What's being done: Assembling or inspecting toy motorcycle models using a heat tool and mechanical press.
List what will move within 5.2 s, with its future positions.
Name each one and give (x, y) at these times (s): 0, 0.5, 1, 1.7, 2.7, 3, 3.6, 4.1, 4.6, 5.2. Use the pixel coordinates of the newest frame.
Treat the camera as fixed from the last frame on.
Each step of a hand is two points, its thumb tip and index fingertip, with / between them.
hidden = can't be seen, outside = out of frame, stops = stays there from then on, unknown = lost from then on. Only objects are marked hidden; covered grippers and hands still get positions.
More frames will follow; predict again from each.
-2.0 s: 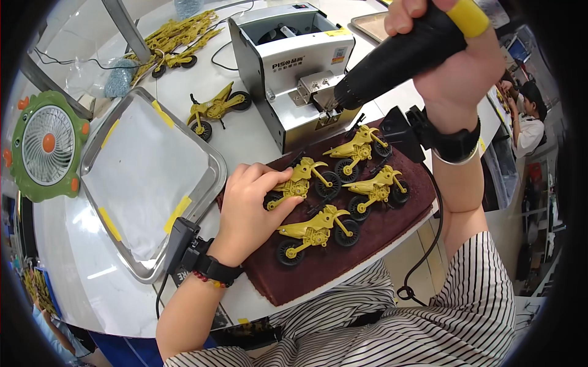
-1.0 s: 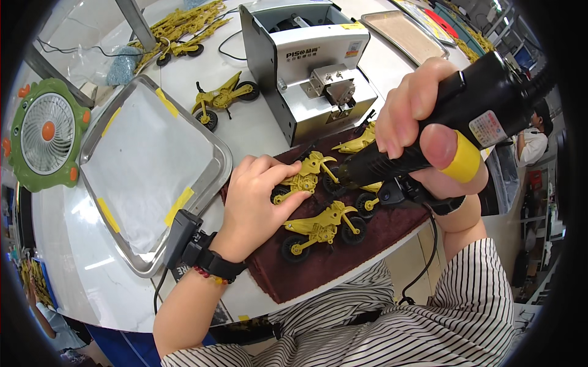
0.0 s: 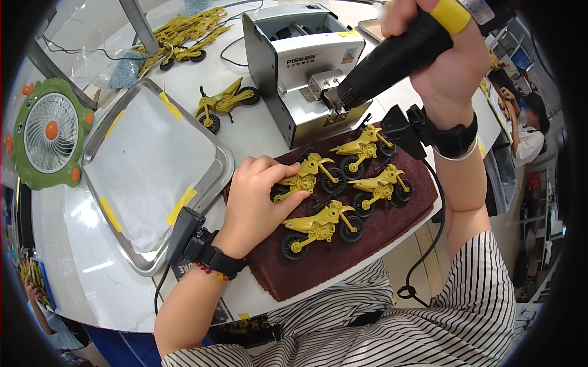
black electric screwdriver: (409, 53) (383, 143) (341, 123) (390, 130) (426, 58) (363, 78) (253, 82) (364, 75) (506, 199) (499, 214)
bunch of yellow toy motorcycles: (338, 188) (338, 188) (338, 188) (338, 188) (338, 188) (338, 188) (338, 188) (338, 188) (352, 181) (392, 160)
left hand: (300, 193)/(294, 170) (292, 201)/(291, 170) (300, 199)/(299, 173) (298, 195)/(295, 173) (343, 220)/(325, 171) (356, 246)/(326, 197) (353, 246)/(324, 179) (348, 241)/(324, 174) (319, 246)/(307, 200) (385, 210)/(373, 159)
right hand: outside (435, 158)/(392, 83) (271, 177)/(287, 122) (505, 97)/(446, 51) (475, 1)/outside (306, 86)/(313, 62) (202, 107)/(216, 93) (392, 15)/outside (540, 201)/(533, 183) (523, 216)/(518, 205)

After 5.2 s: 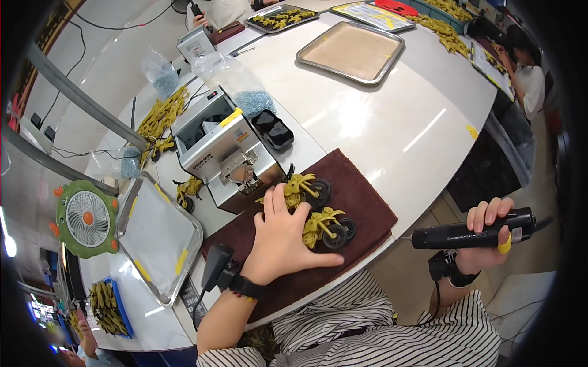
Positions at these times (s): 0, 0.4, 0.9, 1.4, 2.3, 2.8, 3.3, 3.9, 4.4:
black electric screwdriver: (470, 233) (465, 231) (455, 235) (461, 235) (431, 242) (414, 263) (423, 259) (415, 265) (417, 263)
bunch of yellow toy motorcycles: (308, 211) (304, 225) (321, 204) (326, 211) (222, 354) (223, 325) (221, 363) hidden hidden
left hand: (324, 250)/(304, 208) (309, 261)/(294, 227) (337, 237)/(314, 207) (331, 241)/(316, 206) (219, 333)/(219, 343) (243, 340)/(219, 321) outside/(213, 358) outside (174, 299)/(167, 300)
right hand: (506, 230)/(502, 212) (502, 229)/(497, 210) (496, 228)/(489, 207) (497, 228)/(493, 210) (482, 225)/(477, 207) (461, 249)/(456, 228) (472, 242)/(466, 223) (460, 249)/(455, 228) (461, 241)/(457, 221)

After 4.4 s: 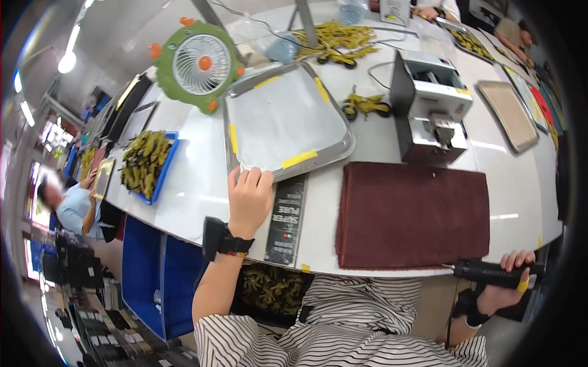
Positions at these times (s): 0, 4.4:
paper-lined metal tray with yellow tape: (285, 121) (177, 88)
left hand: (270, 187)/(265, 183) (182, 162)/(171, 152)

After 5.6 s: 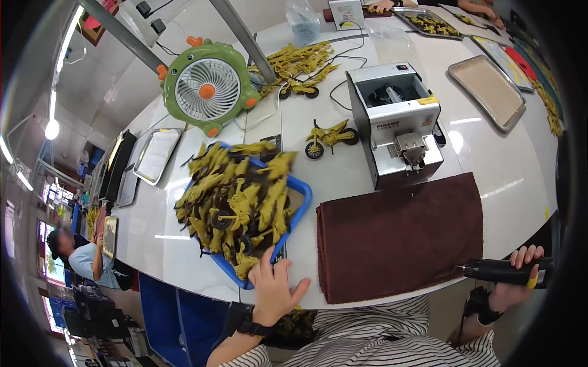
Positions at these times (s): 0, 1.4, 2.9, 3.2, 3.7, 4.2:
black electric screwdriver: (503, 272) (497, 269) hidden hidden (493, 279) (497, 286)
blue tray of toy motorcycles: (241, 209) (253, 205) stops
left hand: (307, 279)/(288, 262) (210, 132)/(205, 129) (216, 126)/(208, 123) (215, 126)/(205, 125) (222, 131)/(214, 136) (212, 140)/(208, 137)

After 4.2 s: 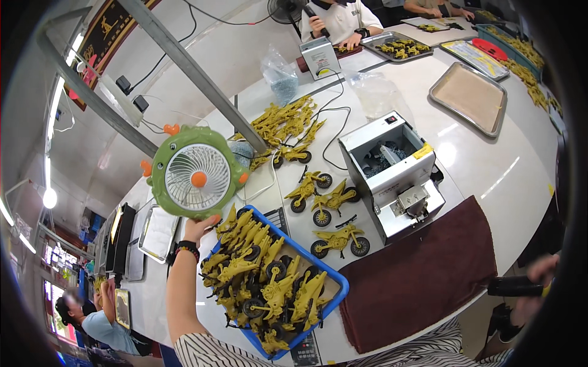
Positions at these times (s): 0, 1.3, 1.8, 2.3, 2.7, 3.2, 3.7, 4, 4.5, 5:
black electric screwdriver: (517, 286) hidden hidden (505, 286) (503, 289) (505, 294) (505, 293) (505, 291) (505, 289) (511, 295)
green desk fan: (198, 177) (175, 217) (171, 209) (191, 183) (191, 184) (190, 181) (203, 158) (203, 156) (204, 157) (208, 160)
left hand: (214, 216)/(210, 212) (190, 245)/(184, 239) (191, 237)/(186, 234) (208, 212)/(203, 208) (211, 211)/(207, 213) (212, 206)/(207, 211) (220, 187)/(214, 192) (219, 186)/(212, 189) (220, 193)/(214, 194) (177, 231)/(177, 227)

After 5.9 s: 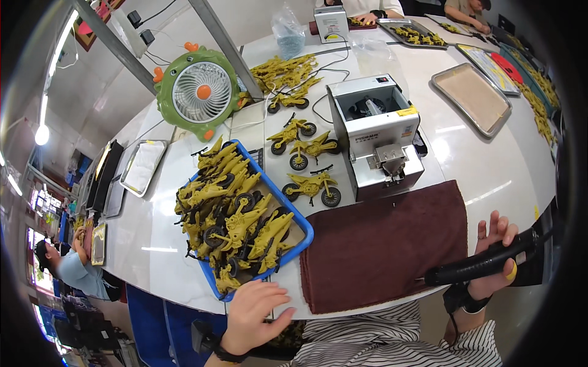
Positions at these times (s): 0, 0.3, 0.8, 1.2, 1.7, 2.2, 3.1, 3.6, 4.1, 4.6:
black electric screwdriver: (482, 262) (476, 263) (471, 257) (469, 248) (469, 250) (465, 250) stops
yellow toy motorcycle: (290, 133) (290, 133) (290, 133) (290, 133) (290, 133) (290, 133) (290, 133) (294, 132) (289, 150) (286, 153)
left hand: (285, 305)/(280, 297) (295, 268)/(286, 256) (272, 243)/(268, 222) (221, 223)/(209, 193) (199, 138)/(191, 136) (197, 131)/(197, 135) (238, 131)/(228, 128) (311, 162)/(304, 133) (308, 145)/(307, 133) (279, 112)/(286, 101)
right hand: (512, 264)/(508, 241) (504, 260)/(503, 237) (510, 235)/(505, 226) (501, 222)/(495, 217) (499, 225)/(492, 220) (498, 225)/(491, 220) (497, 225)/(490, 220) (495, 226)/(488, 223) (495, 227)/(489, 222) (496, 233)/(488, 228)

